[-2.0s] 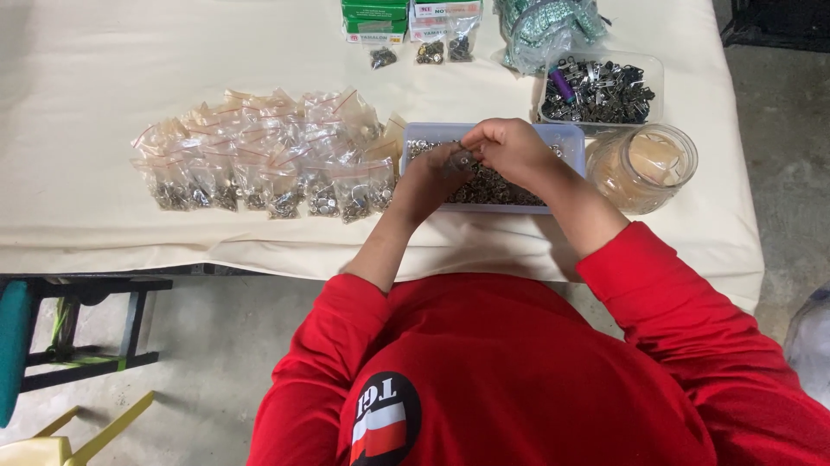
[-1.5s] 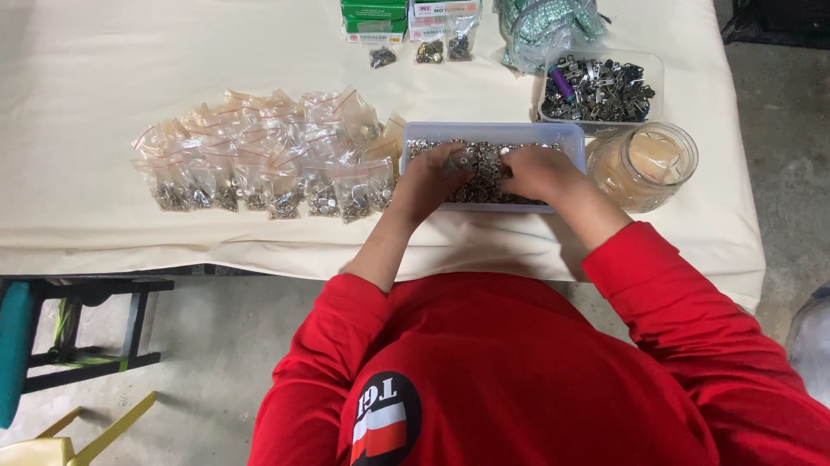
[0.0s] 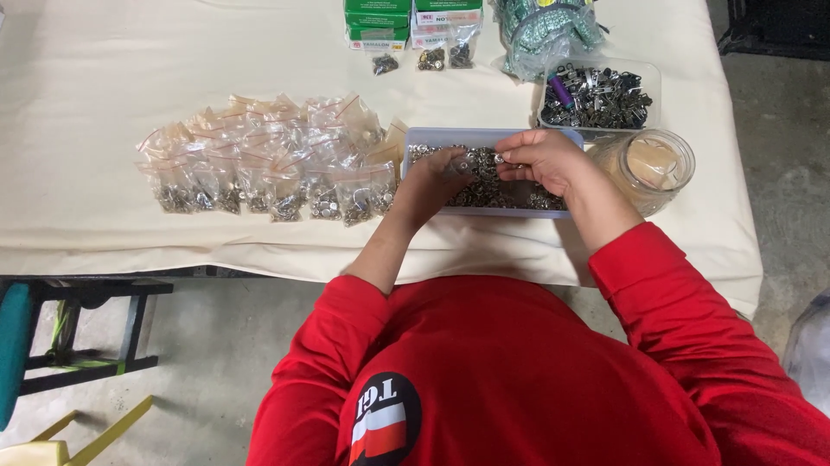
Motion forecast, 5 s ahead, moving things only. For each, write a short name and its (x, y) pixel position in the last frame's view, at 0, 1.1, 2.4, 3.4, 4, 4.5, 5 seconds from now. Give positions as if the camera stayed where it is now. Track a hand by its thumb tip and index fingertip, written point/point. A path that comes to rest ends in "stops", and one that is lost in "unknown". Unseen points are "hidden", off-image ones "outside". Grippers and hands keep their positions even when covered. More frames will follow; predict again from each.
handful of metal snap fasteners: (503, 160) (477, 162) (479, 156) (477, 151) (477, 146) hidden hidden
left hand: (472, 180)/(465, 153) (453, 176)/(462, 169) (470, 183)/(472, 161) (465, 178)/(466, 166) (474, 177)/(466, 149) (469, 170)/(469, 153) (461, 175)/(465, 166)
right hand: (506, 158)/(498, 146) (468, 158)/(464, 155) (483, 160)/(462, 145) (482, 149)/(458, 140) (478, 147)/(464, 129) (480, 152)/(457, 142) (478, 147)/(456, 138)

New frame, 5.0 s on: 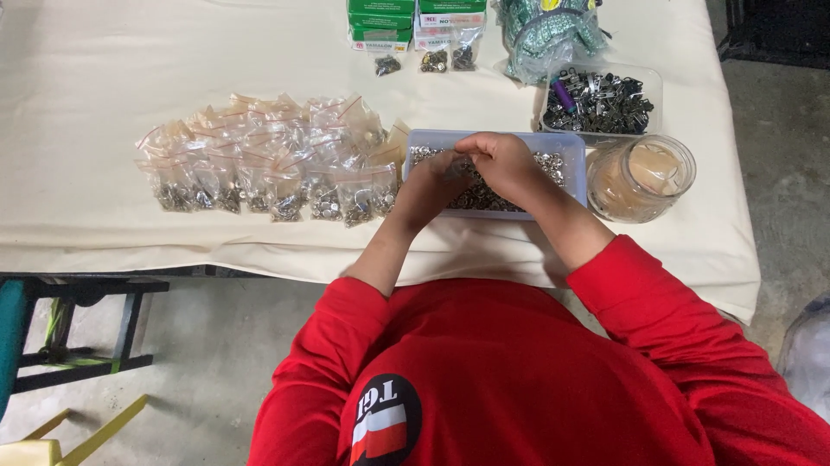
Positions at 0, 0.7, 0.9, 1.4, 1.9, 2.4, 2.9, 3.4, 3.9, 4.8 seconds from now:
small clear zip bag: (456, 170) (474, 176) (466, 177) (467, 269) (212, 223) (216, 199) (237, 189) (216, 195) stops
small clear zip bag: hidden hidden hidden hidden hidden hidden hidden hidden (664, 157) (467, 210)
left hand: (462, 180)/(466, 170) (483, 203)/(488, 173) (472, 206)/(474, 194) (462, 276)/(459, 279) (203, 232)/(213, 217) (219, 213)/(201, 218) (244, 208)/(212, 222) (303, 188)/(253, 183) (442, 212)/(445, 188) (463, 221)/(467, 215)
right hand: (479, 152)/(457, 143) (472, 153)/(471, 150) (462, 152)/(466, 94) (471, 268)/(472, 259) (550, 245)/(536, 228) (571, 236)/(560, 220) (643, 223)/(640, 207) (638, 191)/(622, 186) (700, 161)/(690, 152) (489, 222)/(480, 207)

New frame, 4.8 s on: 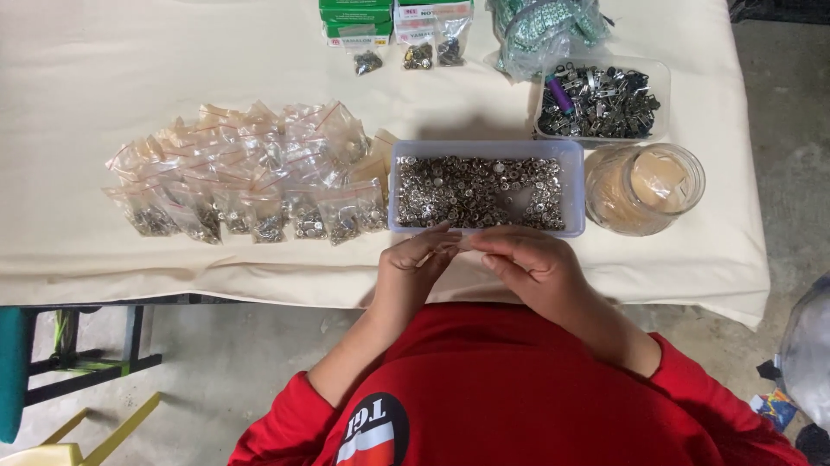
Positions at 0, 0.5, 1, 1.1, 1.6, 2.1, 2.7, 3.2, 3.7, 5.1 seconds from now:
small clear zip bag: (460, 242) (469, 265) (468, 301) (466, 301) (376, 257) (403, 200) (446, 180) stops
handful of metal snap fasteners: hidden hidden hidden hidden hidden hidden (496, 180) (504, 183) (482, 163) (477, 167)
left hand: (457, 249)/(461, 243) (475, 264)/(481, 242) (477, 327)/(491, 286) (473, 337)/(490, 297) (382, 262)/(387, 216) (419, 204)/(409, 166) (468, 190)/(452, 155) (470, 196)/(462, 163) stops
right hand: (483, 259)/(473, 243) (477, 270)/(473, 261) (481, 319)/(486, 326) (477, 321)/(471, 322) (421, 204)/(407, 208) (491, 212)/(457, 182) (487, 193)/(480, 175) (506, 170)/(498, 164) (479, 167)/(470, 152) (478, 173)/(469, 164)

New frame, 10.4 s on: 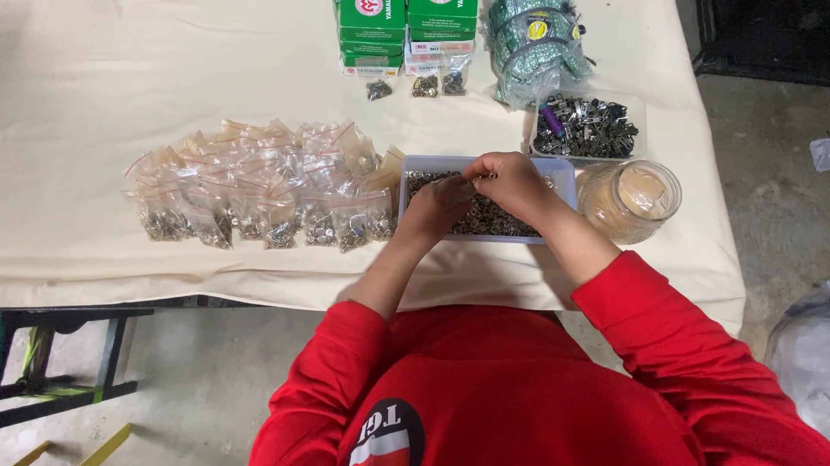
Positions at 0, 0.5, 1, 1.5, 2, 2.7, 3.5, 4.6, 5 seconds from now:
handful of metal snap fasteners: hidden hidden hidden hidden hidden hidden (503, 188) (485, 172) (478, 175)
right hand: (480, 181)/(465, 174) (476, 180)/(457, 178) (499, 185)/(468, 163) (486, 175)/(461, 162) (476, 156)/(440, 147) (485, 231)/(479, 207) (507, 191)/(501, 179) (488, 182)/(476, 168) (480, 178)/(467, 172)

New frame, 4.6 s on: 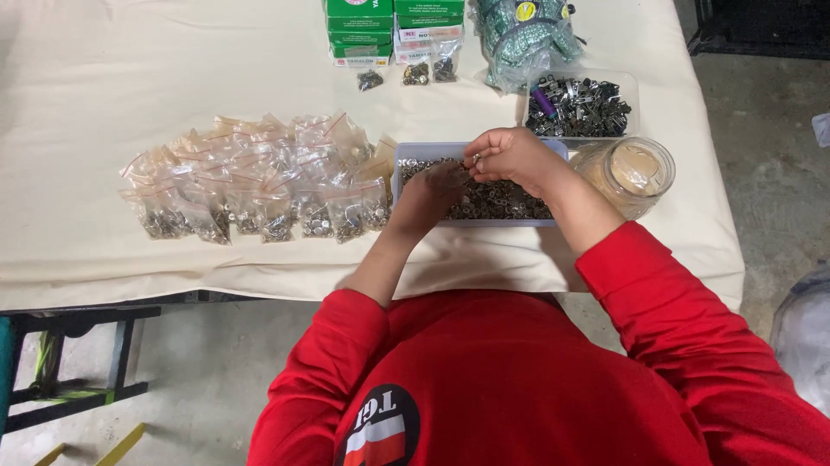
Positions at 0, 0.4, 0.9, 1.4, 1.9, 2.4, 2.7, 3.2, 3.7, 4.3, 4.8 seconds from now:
small clear zip bag: (447, 177) (444, 177) (443, 179) (443, 177) (444, 177) (440, 179) (444, 174) (453, 165) (465, 180) (366, 125) (365, 135)
left hand: (465, 189)/(463, 166) (468, 188)/(462, 169) (464, 188)/(458, 174) (464, 186)/(459, 175) (448, 188)/(447, 189) (451, 180)/(448, 189) (445, 173)/(446, 183) (467, 186)/(440, 130) (488, 198)/(478, 197) (376, 121)/(383, 113) (367, 133)/(374, 140)
right hand: (479, 168)/(467, 154) (472, 164)/(459, 159) (469, 166)/(455, 162) (470, 166)/(454, 162) (471, 167)/(455, 159) (462, 168)/(442, 153) (462, 153)/(449, 143) (474, 159)/(477, 163) (473, 161)/(471, 164) (499, 193)/(491, 174) (626, 152)/(619, 137)

